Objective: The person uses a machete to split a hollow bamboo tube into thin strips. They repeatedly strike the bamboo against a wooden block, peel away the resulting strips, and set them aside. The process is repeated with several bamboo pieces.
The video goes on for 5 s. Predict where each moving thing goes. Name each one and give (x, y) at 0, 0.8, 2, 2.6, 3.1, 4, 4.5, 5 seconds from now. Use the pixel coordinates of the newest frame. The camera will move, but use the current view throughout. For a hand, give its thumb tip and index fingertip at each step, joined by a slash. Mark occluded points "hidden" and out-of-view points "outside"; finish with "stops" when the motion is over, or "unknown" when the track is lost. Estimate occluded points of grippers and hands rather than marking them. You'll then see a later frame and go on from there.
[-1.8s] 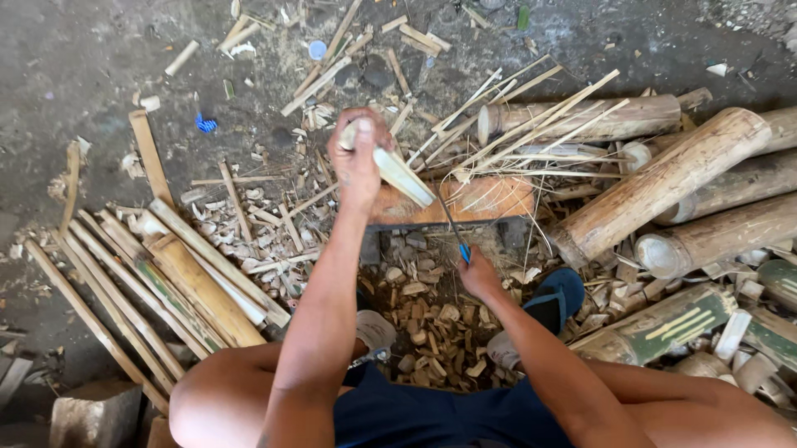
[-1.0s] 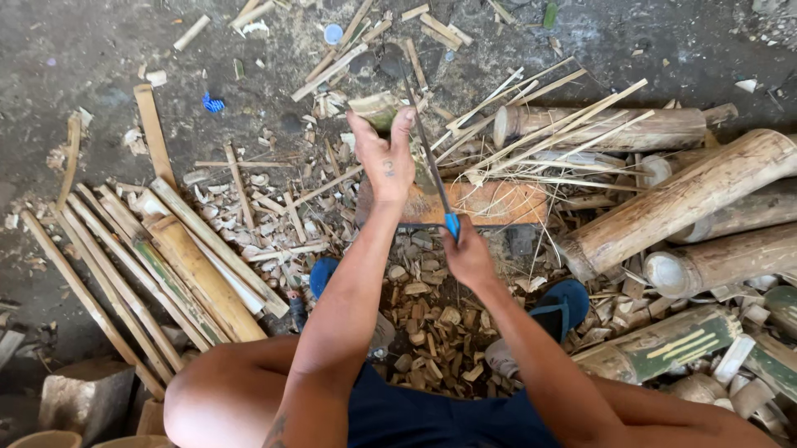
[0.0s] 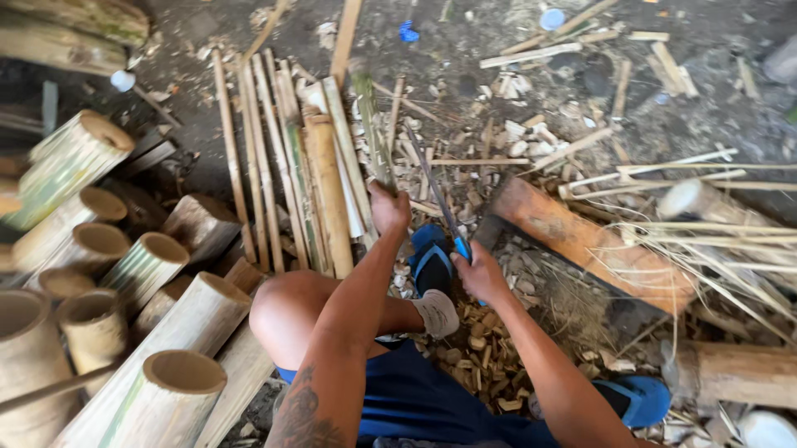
machete with blue handle: (437, 197) (694, 234) outside outside outside outside outside outside
greenish split bamboo strip: (375, 139) (452, 211) stops
hollow tan bamboo tube: (741, 373) (741, 373) outside outside outside (779, 184) outside outside
left hand: (404, 188)/(381, 179) (623, 289)/(636, 275) outside outside (726, 268)/(738, 150) (721, 228)/(722, 114) (727, 223)/(747, 116) (758, 252)/(788, 145)
right hand: (457, 254)/(461, 251) (638, 313)/(648, 313) outside outside (749, 245)/(778, 221) (738, 299)/(779, 287) outside (741, 277)/(730, 293)

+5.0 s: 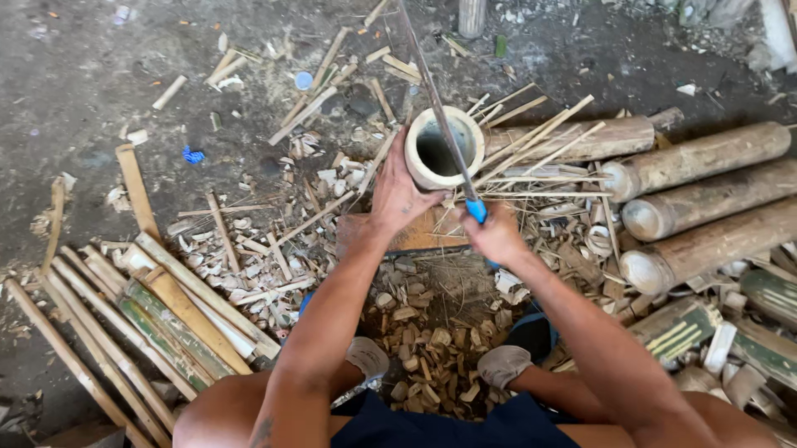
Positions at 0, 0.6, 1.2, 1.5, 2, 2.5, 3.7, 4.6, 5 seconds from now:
machete with blue handle: (442, 122) (432, 156) (424, 152) (401, 175) (406, 128) (514, 118) (419, 143) (389, 149) (397, 144)
hollow tan bamboo tube: (440, 154) (419, 167) (412, 167) (397, 178) (409, 164) (406, 161) (404, 156) (392, 166) (405, 178)
left hand: (448, 194)/(398, 128) (383, 134)/(390, 104) (370, 144)/(358, 115) (435, 203)/(375, 167) (410, 207)/(378, 131) (408, 204)/(375, 128) (374, 171)/(330, 122) (399, 210)/(352, 142) (421, 213)/(373, 146)
right hand: (457, 214)/(464, 226) (470, 204)/(472, 206) (476, 189)/(481, 184) (424, 240)/(440, 215) (454, 228)/(461, 202) (460, 219)/(467, 206) (439, 206)/(442, 204) (437, 230)/(447, 218) (436, 224)/(444, 235)

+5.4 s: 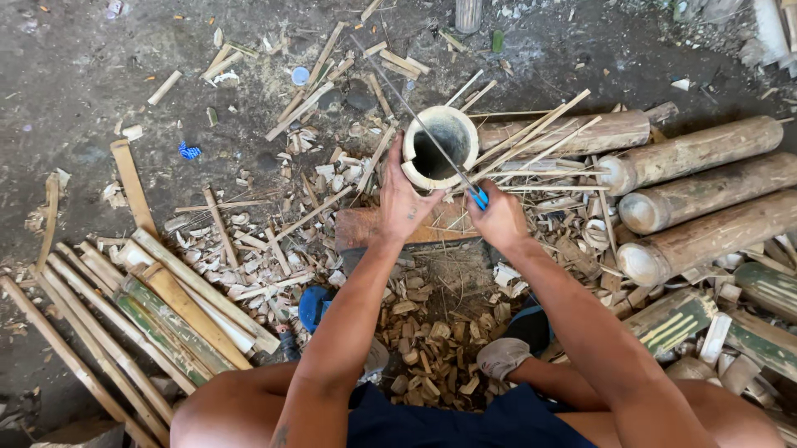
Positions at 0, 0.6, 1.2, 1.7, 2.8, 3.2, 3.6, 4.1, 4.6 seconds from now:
machete with blue handle: (426, 131) (432, 131) (399, 134) (419, 126) (413, 137) (400, 144) (416, 124) (410, 116) (441, 111)
hollow tan bamboo tube: (436, 154) (399, 168) (405, 167) (428, 153) (397, 169) (403, 169) (423, 155) (405, 148) (437, 143)
left hand: (448, 190)/(395, 137) (397, 212)/(364, 138) (403, 202)/(371, 126) (430, 197)/(388, 130) (394, 216)/(369, 131) (404, 213)/(376, 133) (425, 197)/(385, 126) (413, 192)/(373, 112) (451, 174)/(395, 127)
right hand: (467, 195)/(475, 191) (461, 234)/(468, 213) (442, 218)/(449, 196) (480, 202)/(482, 195) (458, 242)/(467, 226) (444, 230)/(450, 222) (475, 198)/(480, 195) (449, 198)/(454, 191) (474, 204)/(470, 204)

